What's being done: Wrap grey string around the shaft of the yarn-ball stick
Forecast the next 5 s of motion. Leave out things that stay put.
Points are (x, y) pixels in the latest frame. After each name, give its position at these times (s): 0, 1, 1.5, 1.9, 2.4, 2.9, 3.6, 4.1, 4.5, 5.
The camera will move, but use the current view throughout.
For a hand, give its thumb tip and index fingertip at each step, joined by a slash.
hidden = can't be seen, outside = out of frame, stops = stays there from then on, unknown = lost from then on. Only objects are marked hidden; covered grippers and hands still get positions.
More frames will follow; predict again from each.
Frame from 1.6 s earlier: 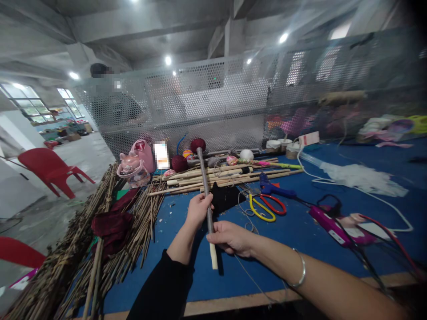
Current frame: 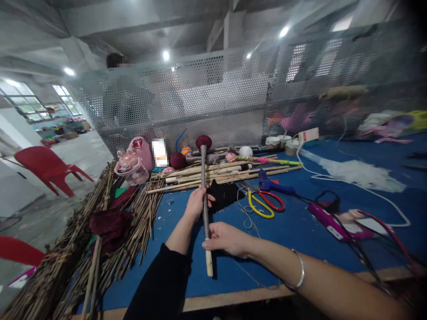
thin grey string: (244, 269) (243, 269) (243, 269) (247, 267) (250, 275) (249, 273) (247, 264) (248, 262) (247, 258) (249, 254)
left hand: (206, 188)/(210, 187) (207, 187)/(209, 189) (206, 187)/(209, 188) (205, 187)/(208, 191) (222, 255)/(214, 261) (221, 250)/(226, 252) (226, 247)/(225, 248) (221, 244)/(219, 250) (222, 243)/(220, 248) (223, 242)/(221, 245)
right hand: (202, 247)/(208, 241) (205, 240)/(207, 238) (208, 243)/(206, 239) (206, 237)/(211, 236) (206, 241)/(209, 238) (212, 238)/(211, 236) (214, 234)/(212, 231) (215, 230)/(213, 227) stops

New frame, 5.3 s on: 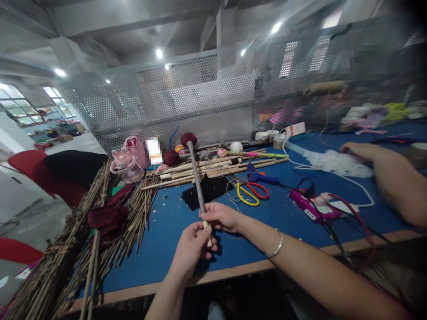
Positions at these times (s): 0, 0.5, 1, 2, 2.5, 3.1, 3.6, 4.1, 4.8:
wooden stick with maroon yarn ball: (198, 183) (195, 185) (204, 184) (205, 183) (209, 182) (197, 184) (203, 193) (201, 194) (201, 184)
thin grey string: (234, 235) (233, 235) (231, 202) (232, 199) (232, 199) (232, 200) (232, 210) (230, 211) (230, 200)
left hand: (211, 225)/(213, 229) (208, 229)/(207, 232) (207, 231)/(212, 233) (204, 226)/(210, 229) (203, 226)/(210, 231) (206, 230)/(208, 237) (207, 245)/(216, 249) (208, 246)/(210, 253) (190, 193)/(186, 188)
right hand: (201, 216)/(201, 216) (202, 217)/(202, 217) (202, 217)/(201, 218) (204, 214)/(201, 214) (203, 214)/(201, 213) (201, 218)/(202, 218) (202, 232)/(201, 234) (203, 233)/(202, 235) (199, 219)/(208, 219)

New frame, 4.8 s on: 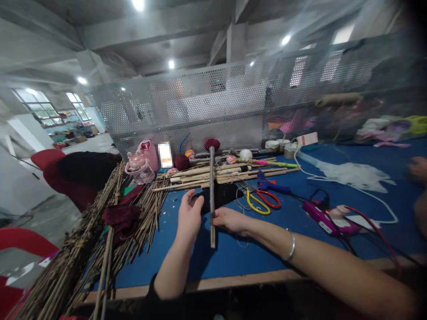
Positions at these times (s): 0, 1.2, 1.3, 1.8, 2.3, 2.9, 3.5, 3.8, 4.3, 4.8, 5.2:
left hand: (203, 197)/(198, 192) (214, 189)/(216, 191) (215, 192)/(216, 192) (206, 188)/(212, 188) (192, 191)/(202, 192) (189, 191)/(198, 193) (182, 191)/(194, 191) (184, 193)/(196, 192) (186, 189)/(196, 191) (215, 196)/(216, 196) (215, 197)/(213, 196)

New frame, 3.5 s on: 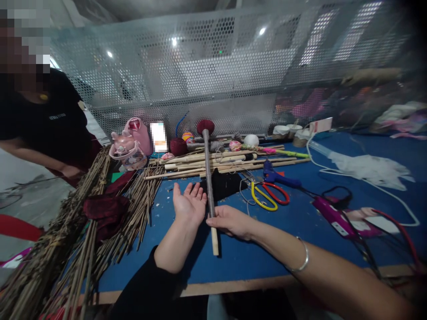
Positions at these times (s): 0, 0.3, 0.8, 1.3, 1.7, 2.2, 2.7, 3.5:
left hand: (177, 183)/(192, 182) (180, 185)/(194, 184) (182, 181)/(194, 182) (217, 191)/(218, 190) (217, 191)/(214, 189) (218, 191)/(217, 187) (218, 192)/(216, 186) (219, 192)/(214, 187)

